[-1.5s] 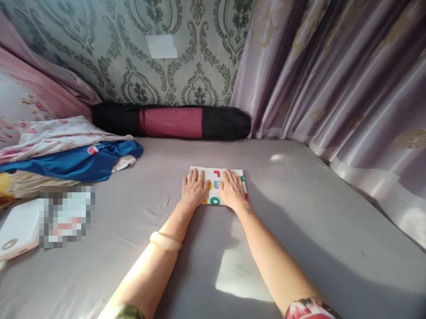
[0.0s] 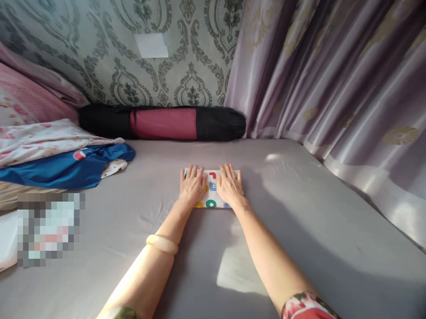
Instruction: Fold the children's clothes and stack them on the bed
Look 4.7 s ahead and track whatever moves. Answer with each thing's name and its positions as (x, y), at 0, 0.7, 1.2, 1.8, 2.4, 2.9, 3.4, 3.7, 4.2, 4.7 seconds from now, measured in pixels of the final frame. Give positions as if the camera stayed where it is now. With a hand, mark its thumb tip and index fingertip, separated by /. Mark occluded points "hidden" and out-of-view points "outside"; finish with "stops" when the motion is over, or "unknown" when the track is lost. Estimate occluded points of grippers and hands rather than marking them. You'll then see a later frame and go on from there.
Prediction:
left hand: (205, 177)/(203, 169) (200, 181)/(197, 173) (197, 185)/(194, 176) (206, 187)/(202, 179) (192, 185)/(197, 177) (173, 180)/(177, 172) (172, 180)/(176, 172) (172, 179)/(176, 172) (198, 185)/(201, 175) (201, 183)/(201, 175)
right hand: (219, 178)/(221, 168) (223, 180)/(226, 170) (222, 185)/(224, 174) (209, 188)/(211, 177) (202, 184)/(203, 174) (192, 181)/(195, 171) (181, 181)/(184, 170) (180, 183)/(183, 171) (206, 183)/(206, 173) (212, 180)/(213, 170)

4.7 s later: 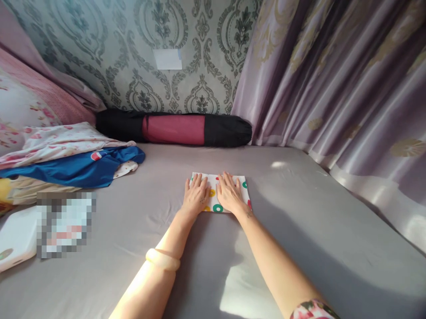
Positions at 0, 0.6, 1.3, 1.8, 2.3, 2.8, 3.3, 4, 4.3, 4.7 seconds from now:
white garment with colorful letters: (218, 193) (218, 193) (218, 193) (219, 194) (223, 168) (219, 189) stops
left hand: (208, 188)/(208, 179) (212, 190)/(209, 181) (208, 177)/(211, 176) (205, 179)/(202, 177) (202, 151)/(202, 148) (190, 200)/(205, 195) (202, 187)/(209, 179) (212, 182)/(208, 175) (211, 181)/(206, 174) (205, 181)/(201, 176)
right hand: (219, 185)/(220, 175) (227, 185)/(231, 177) (232, 180)/(230, 179) (234, 184)/(231, 180) (243, 160)/(237, 154) (242, 201)/(231, 200) (228, 188)/(221, 181) (222, 183)/(226, 174) (224, 182)/(229, 174) (229, 183)/(233, 175)

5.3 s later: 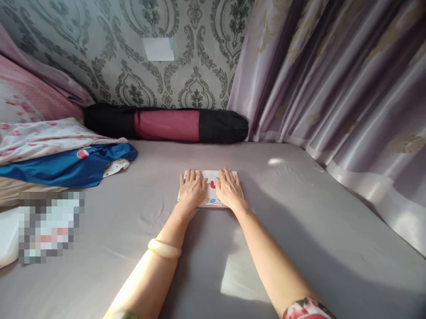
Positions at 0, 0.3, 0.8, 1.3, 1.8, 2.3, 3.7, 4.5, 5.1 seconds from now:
left hand: (205, 180)/(199, 172) (206, 182)/(200, 173) (206, 183)/(203, 175) (189, 170)/(192, 168) (171, 171)/(172, 171) (172, 171)/(172, 171) (170, 171)/(172, 170) (174, 172)/(175, 171) (174, 172)/(176, 172)
right hand: (218, 181)/(221, 171) (217, 183)/(220, 174) (212, 184)/(212, 174) (212, 184)/(212, 175) (202, 183)/(206, 173) (189, 180)/(194, 171) (182, 180)/(187, 170) (200, 177)/(203, 170) (206, 181)/(209, 172)

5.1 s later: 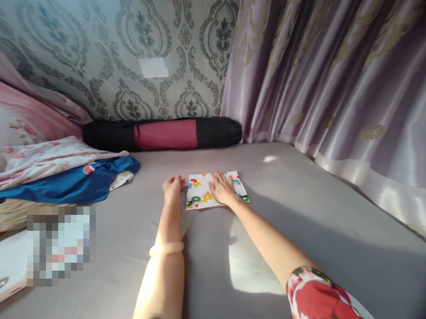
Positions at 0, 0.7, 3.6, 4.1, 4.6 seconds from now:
white garment with colorful letters: (216, 190) (216, 190) (317, 195) (334, 202) (329, 202)
left hand: (180, 178)/(181, 177) (181, 178)/(182, 177) (306, 191)/(297, 192) (323, 198)/(319, 201) (316, 200)/(316, 207)
right hand: (211, 183)/(212, 174) (219, 183)/(220, 175) (336, 184)/(337, 183) (357, 192)/(357, 193) (362, 194)/(357, 196)

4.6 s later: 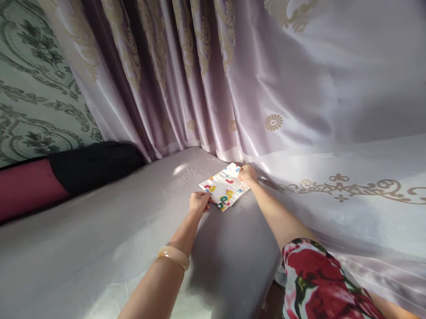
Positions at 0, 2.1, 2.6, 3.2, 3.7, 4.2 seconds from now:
white garment with colorful letters: (225, 187) hidden (199, 215) stops
pink patterned long-sleeve child's shirt: hidden hidden hidden outside (33, 234) (73, 235)

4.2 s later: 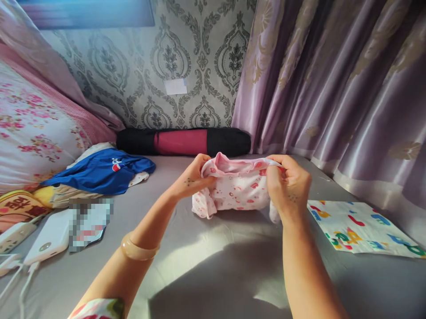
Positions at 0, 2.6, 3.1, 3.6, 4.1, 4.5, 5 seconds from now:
pink patterned long-sleeve child's shirt: (236, 186) (214, 175) (218, 169) (218, 164) (217, 145) (212, 219) (212, 226)
left hand: (216, 181)/(212, 166) (192, 130)/(189, 131) (195, 132)/(191, 133) (193, 112)/(189, 117) (169, 113)/(171, 115) (179, 148)/(179, 151) (193, 178)/(194, 179)
right hand: (273, 166)/(263, 161) (248, 127)/(245, 132) (246, 132)/(249, 136) (250, 113)/(251, 119) (262, 110)/(256, 112) (238, 155)/(239, 158) (235, 180)/(234, 181)

